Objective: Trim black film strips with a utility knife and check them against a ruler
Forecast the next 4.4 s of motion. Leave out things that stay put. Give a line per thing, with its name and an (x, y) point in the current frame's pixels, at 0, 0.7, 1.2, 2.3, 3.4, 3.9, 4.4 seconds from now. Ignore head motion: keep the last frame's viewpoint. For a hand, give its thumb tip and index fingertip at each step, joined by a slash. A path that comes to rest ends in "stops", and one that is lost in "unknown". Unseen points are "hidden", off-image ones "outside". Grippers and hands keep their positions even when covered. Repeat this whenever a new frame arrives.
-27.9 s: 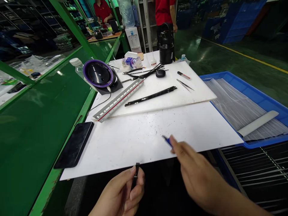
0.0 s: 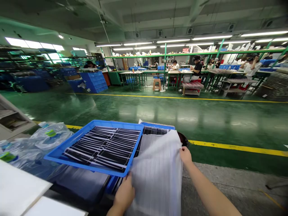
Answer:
translucent white protective sheet: (158, 174) (154, 170) (153, 166) (150, 165) (153, 165) (152, 167) (154, 164)
left hand: (135, 185)/(134, 173) (125, 188)/(122, 186) (119, 191)/(122, 187) (119, 185)/(118, 184) (138, 183)/(130, 175) unknown
right hand: (178, 148)/(180, 148) (175, 145)/(176, 145) (173, 144)/(176, 144) (167, 151)/(167, 146) (144, 142)/(144, 136) (142, 138)/(142, 133) (145, 135)/(146, 130)

